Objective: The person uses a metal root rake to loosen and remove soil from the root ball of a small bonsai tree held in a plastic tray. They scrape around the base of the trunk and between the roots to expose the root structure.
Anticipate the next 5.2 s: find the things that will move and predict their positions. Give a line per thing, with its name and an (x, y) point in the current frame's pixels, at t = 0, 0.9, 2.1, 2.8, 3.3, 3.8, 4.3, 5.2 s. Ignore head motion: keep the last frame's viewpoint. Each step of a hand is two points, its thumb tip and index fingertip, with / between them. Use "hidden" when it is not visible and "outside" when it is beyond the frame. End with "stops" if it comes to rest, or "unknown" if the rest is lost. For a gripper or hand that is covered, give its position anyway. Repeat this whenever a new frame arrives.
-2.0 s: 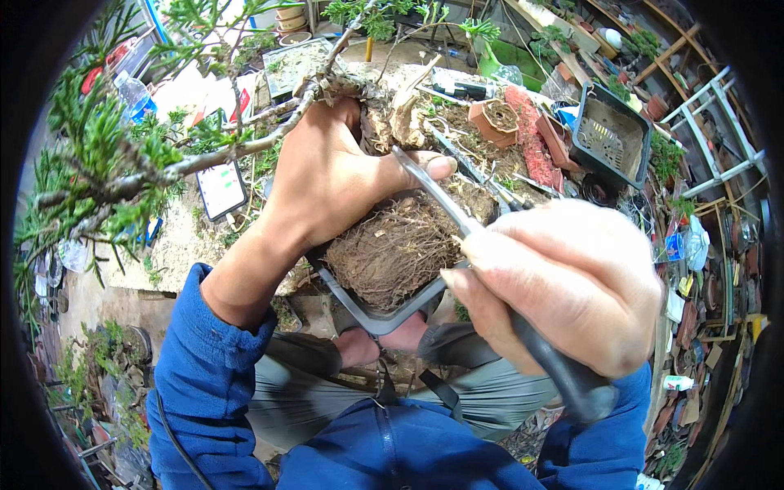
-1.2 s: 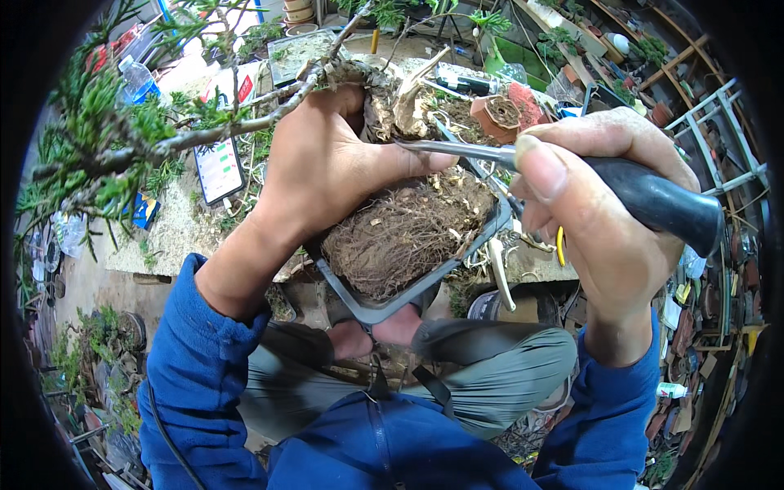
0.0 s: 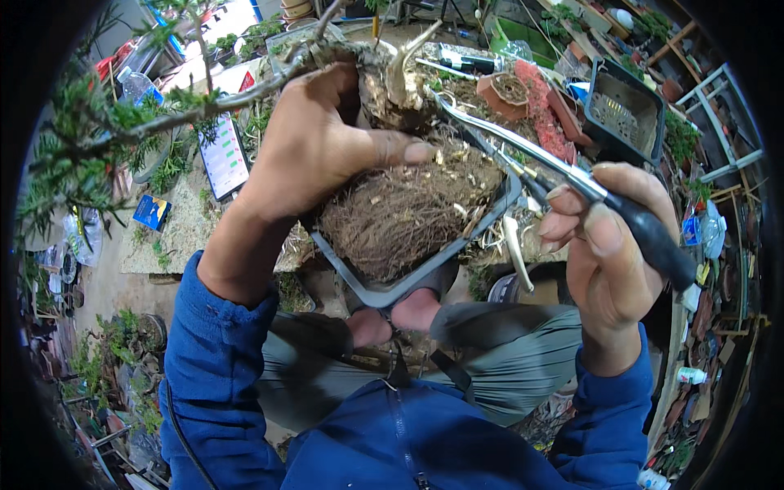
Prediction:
metal tool with black handle: (588, 187) (515, 192) (504, 209) (518, 201) (520, 203) (523, 198) (536, 206) (505, 241)
left hand: (423, 153)/(399, 95) (435, 157)/(429, 98) (421, 173)/(395, 109) (433, 160)/(420, 99) (438, 160)/(428, 97) (435, 162)/(423, 107) (443, 137)/(402, 100) (437, 126)/(364, 108)
right hand: (607, 221)/(594, 150) (518, 203)/(531, 178) (476, 249)/(505, 214) (528, 219)/(530, 188) (536, 216)/(538, 184) (546, 207)/(538, 181) (533, 232)/(535, 185) (484, 231)/(483, 214)

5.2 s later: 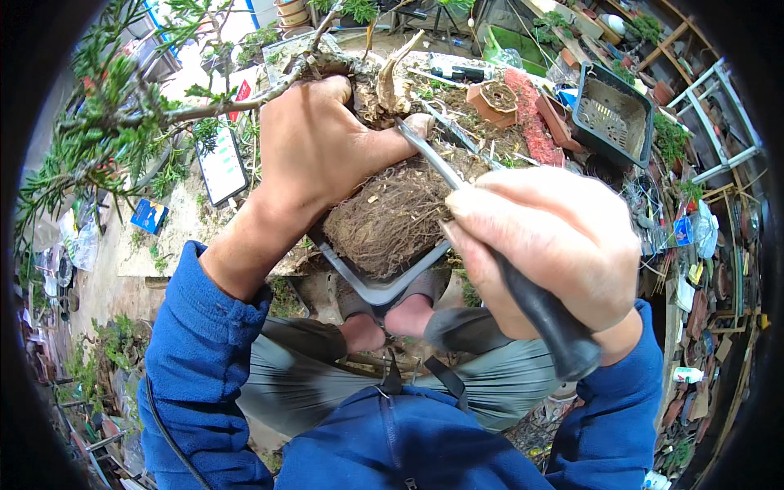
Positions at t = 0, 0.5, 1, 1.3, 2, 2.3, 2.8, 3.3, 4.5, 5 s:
metal tool with black handle: (486, 239) (547, 157) (525, 204) (528, 143) (525, 179) (478, 204) (581, 195) (526, 196) (501, 194) (506, 185)
grey plastic tray: (410, 274) (400, 277) (400, 277) (400, 277) (400, 277) (400, 277) (400, 277) (405, 274) (381, 271) (384, 277)
left hand: (425, 133)/(356, 116) (415, 135)/(352, 118) (401, 131)/(370, 99) (397, 133)/(367, 99) (404, 134)/(374, 101) (395, 133)/(369, 105) (343, 119)/(336, 108) (401, 157)/(390, 124) (396, 151)/(398, 111) (396, 154)/(396, 111)
right hand: (467, 230)/(463, 212) (522, 163)/(515, 126) (497, 218)/(502, 173) (528, 150)/(511, 117) (525, 192)/(520, 151) (474, 226)/(470, 211) (612, 214)/(594, 178) (492, 187)/(521, 173) (489, 181)/(501, 171) (515, 181)/(520, 172)

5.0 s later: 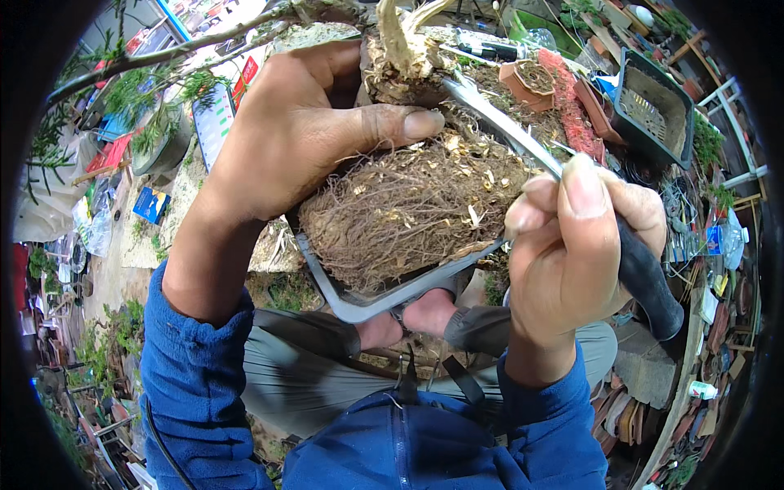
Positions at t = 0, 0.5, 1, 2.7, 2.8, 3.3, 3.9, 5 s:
metal tool with black handle: (566, 181) (578, 181) (558, 201) (587, 203) (584, 205) (580, 178) (574, 210) (432, 201)
juniper bonsai tree with root ball: (399, 81) (404, 82) (399, 80) (379, 96) (378, 96) (366, 99) (358, 106) (384, 90)
grey plastic tray: (404, 290) (413, 292) (422, 285) (432, 286) (432, 286) (434, 286) (428, 288) (363, 306)
left hand: (422, 133)/(423, 82) (431, 137)/(421, 77) (461, 155)/(448, 72) (457, 154)/(426, 93) (457, 155)/(424, 91) (452, 151)/(406, 93) (440, 157)/(402, 100) (425, 169)/(433, 78)
right hand: (578, 178)/(583, 166) (594, 177)/(589, 172) (494, 195)/(549, 175) (512, 215)/(554, 174) (513, 212)/(552, 172) (538, 167)/(549, 156) (510, 197)/(556, 172) (437, 124)/(471, 104)

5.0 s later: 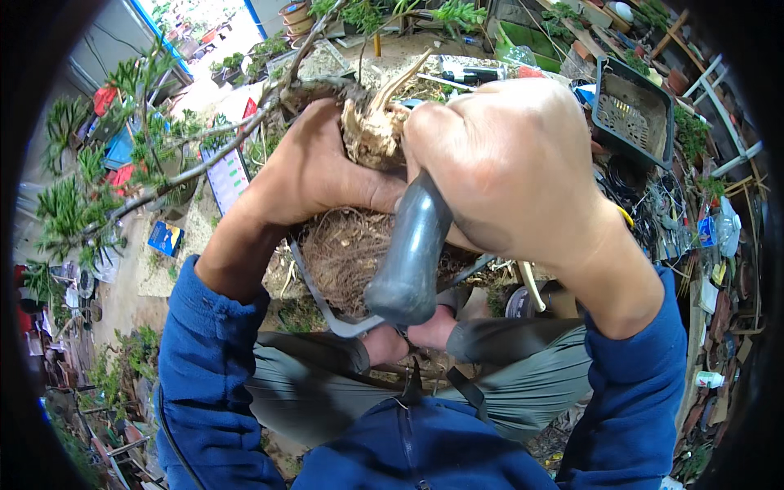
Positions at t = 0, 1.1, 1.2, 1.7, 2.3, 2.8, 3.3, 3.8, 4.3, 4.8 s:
metal tool with black handle: (414, 239) (530, 199) (526, 214) (526, 197) (519, 225) (518, 234) (519, 215) (503, 243) (477, 276) (490, 268)
juniper bonsai tree with root ball: (371, 141) (374, 141) (371, 143) (371, 144) (362, 144) stops
grey plastic tray: (365, 326) (384, 299) (384, 297) (385, 296) (390, 294) (393, 292) (390, 288) (383, 287) stops
left hand: (409, 209)/(413, 123) (332, 161)/(401, 98) (330, 166)/(404, 105) (329, 171)/(405, 104) (328, 170)/(403, 107) (332, 142)/(398, 105) (311, 104)/(387, 109) (316, 116)/(387, 106) (331, 159)/(388, 109) (328, 165)/(391, 106)
right hand: (415, 173)/(440, 156) (548, 189)/(509, 165) (538, 194)/(499, 172) (538, 177)/(495, 166) (485, 215)/(469, 193) (483, 263)/(459, 219) (511, 206)/(496, 178) (453, 238)/(460, 208) (426, 272)/(435, 232) (439, 260)/(448, 225)

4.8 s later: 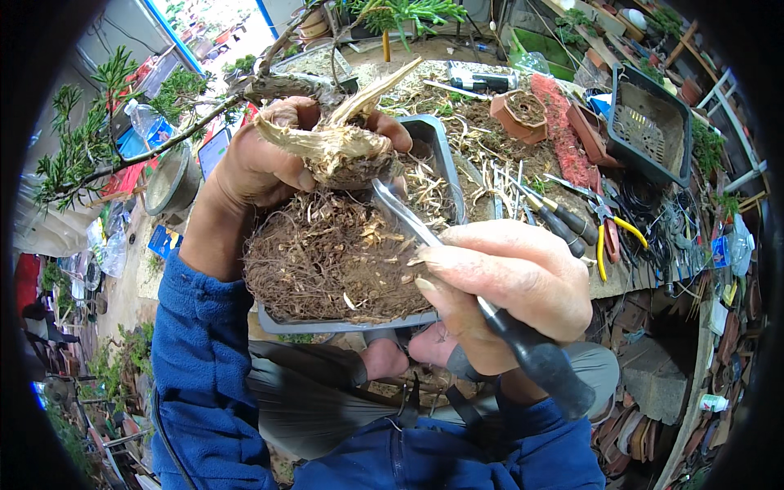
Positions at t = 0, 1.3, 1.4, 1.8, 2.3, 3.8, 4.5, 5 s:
metal tool with black handle: (484, 306) (550, 237) (540, 243) (541, 213) (547, 220) (551, 237) (556, 270) (540, 219)
juniper bonsai tree with root ball: (345, 162) (349, 165) (350, 166) (352, 161) (355, 164) (353, 176) (350, 184) (343, 181)
grey plastic tray: (361, 325) (361, 325) (361, 325) (361, 325) (393, 334) (410, 335) (416, 333) (401, 335)
left hand: (308, 184)/(387, 115) (309, 175)/(387, 120) (319, 179)/(385, 120) (322, 186)/(387, 110) (331, 209)/(401, 127) (422, 231)/(377, 161) (425, 236)/(379, 173) (407, 234)/(374, 159)
right hand: (428, 294)/(437, 256) (526, 231)/(505, 188) (528, 219)/(495, 195) (521, 182)/(499, 168) (527, 205)/(499, 190) (494, 222)/(481, 205) (520, 241)/(531, 212) (515, 208)/(499, 195)

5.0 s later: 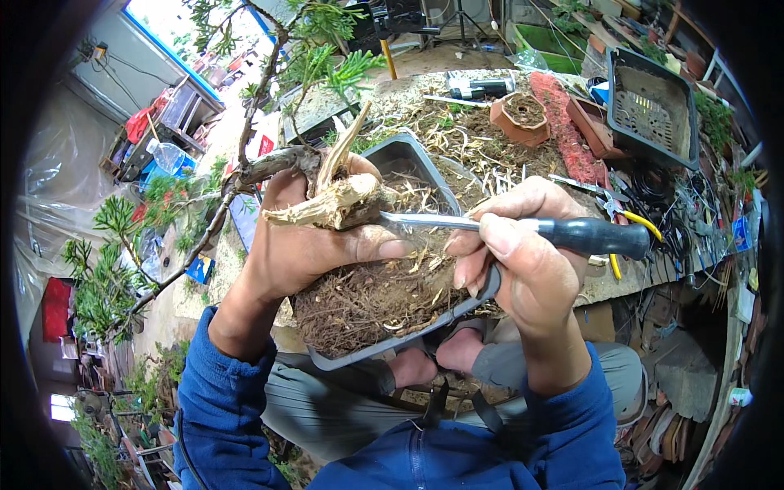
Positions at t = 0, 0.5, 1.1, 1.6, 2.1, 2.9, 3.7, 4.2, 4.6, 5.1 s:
metal tool with black handle: (521, 228) (517, 228) (528, 255) (509, 231) (508, 269) (519, 250) (502, 257) (496, 293) (487, 309) (486, 307)
left hand: (402, 251)/(371, 184) (406, 244)/(369, 186) (404, 261)/(369, 180) (400, 261)/(371, 184) (403, 255)/(371, 190) (390, 264)/(362, 175) (403, 263)/(374, 183) stops
right hand: (493, 220)/(480, 209) (484, 223)/(474, 218) (501, 239)/(497, 228) (480, 226)/(467, 222) (448, 262)/(457, 242) (496, 245)/(489, 229) (457, 265)/(454, 250) (441, 294)/(453, 256) (446, 294)/(461, 271) (434, 294)/(446, 268)

